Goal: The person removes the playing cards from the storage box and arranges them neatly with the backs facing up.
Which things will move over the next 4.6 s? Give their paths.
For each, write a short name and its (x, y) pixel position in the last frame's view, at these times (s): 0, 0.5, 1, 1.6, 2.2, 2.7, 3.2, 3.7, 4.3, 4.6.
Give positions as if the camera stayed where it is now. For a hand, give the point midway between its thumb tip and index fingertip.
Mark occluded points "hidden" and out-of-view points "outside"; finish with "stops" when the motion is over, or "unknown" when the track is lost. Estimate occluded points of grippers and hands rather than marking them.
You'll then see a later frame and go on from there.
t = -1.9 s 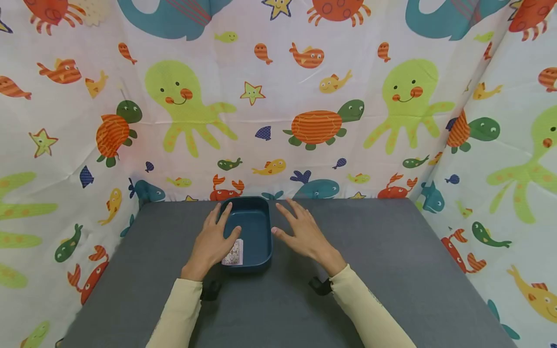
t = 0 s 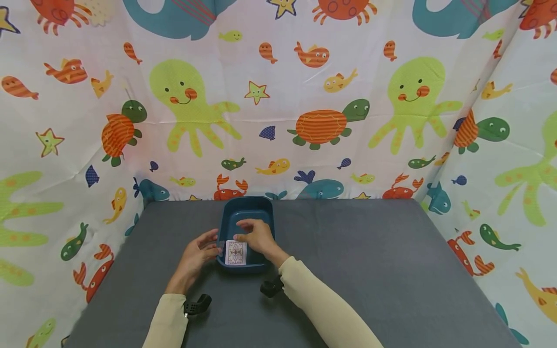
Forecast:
playing card with red patterned back: (236, 252) (236, 252) (236, 252) (237, 247) (234, 243) (237, 234) (248, 236) (271, 234) (296, 229) (300, 224)
right hand: (239, 229) (238, 234) (241, 241) (244, 237) (243, 228) (248, 219) (257, 219) (280, 217) (303, 212) (307, 209)

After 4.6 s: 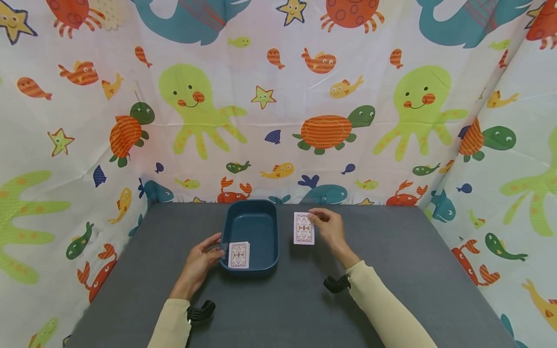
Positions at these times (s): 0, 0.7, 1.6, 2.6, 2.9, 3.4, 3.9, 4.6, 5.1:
playing card with red patterned back: (304, 228) (296, 222) (292, 224) stops
right hand: (311, 213) (304, 209) (298, 211) (301, 208) (301, 211) (296, 217) (282, 227) (249, 231) (242, 237)

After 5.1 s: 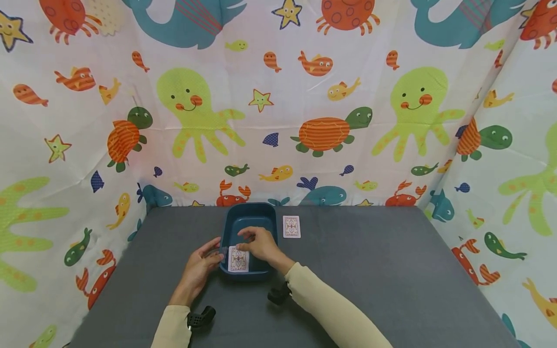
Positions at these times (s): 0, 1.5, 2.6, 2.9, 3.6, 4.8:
playing card with red patterned back: (238, 258) (239, 254) (239, 243) (243, 243) (268, 239) (311, 226)
right hand: (241, 240) (245, 246) (248, 229) (251, 228) (275, 222) (317, 211)

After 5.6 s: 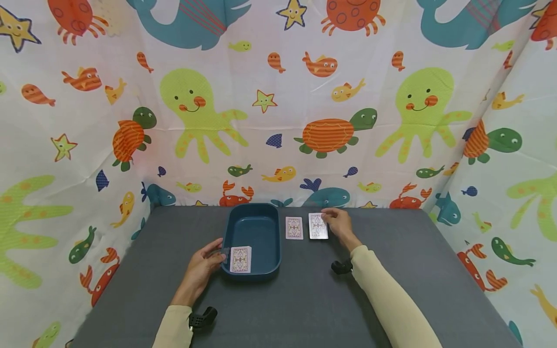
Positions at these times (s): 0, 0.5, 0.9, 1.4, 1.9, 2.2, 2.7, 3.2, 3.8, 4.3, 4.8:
right hand: (324, 212) (323, 214) (323, 216) (325, 215) (323, 215) (320, 215) (316, 219) (309, 224) (292, 227) (275, 230) (259, 232)

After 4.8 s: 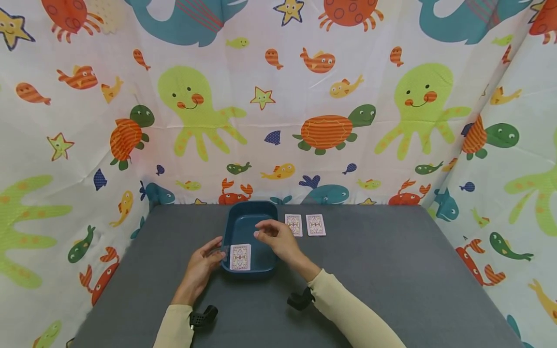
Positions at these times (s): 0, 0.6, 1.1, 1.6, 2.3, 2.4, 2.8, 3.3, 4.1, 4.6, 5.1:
playing card with red patterned back: (240, 257) (240, 257) (240, 257) (240, 257) (240, 257) (241, 255) (240, 251) (240, 244) (241, 234) (259, 236) (283, 237)
right hand: (258, 230) (244, 234) (242, 240) (243, 244) (246, 248) (246, 248) (247, 239) (247, 230) (250, 219) (266, 219) (291, 220)

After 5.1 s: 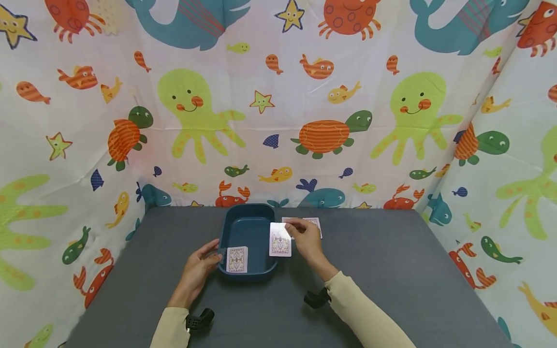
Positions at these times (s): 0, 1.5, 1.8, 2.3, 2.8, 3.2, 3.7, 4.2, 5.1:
playing card with red patterned back: (280, 240) (331, 231) (334, 230) (334, 228) (333, 227) (333, 227) (333, 229) (333, 229) hidden
right hand: (288, 223) (337, 217) (340, 216) (339, 214) (338, 216) (339, 216) (339, 212) (333, 214) (309, 222)

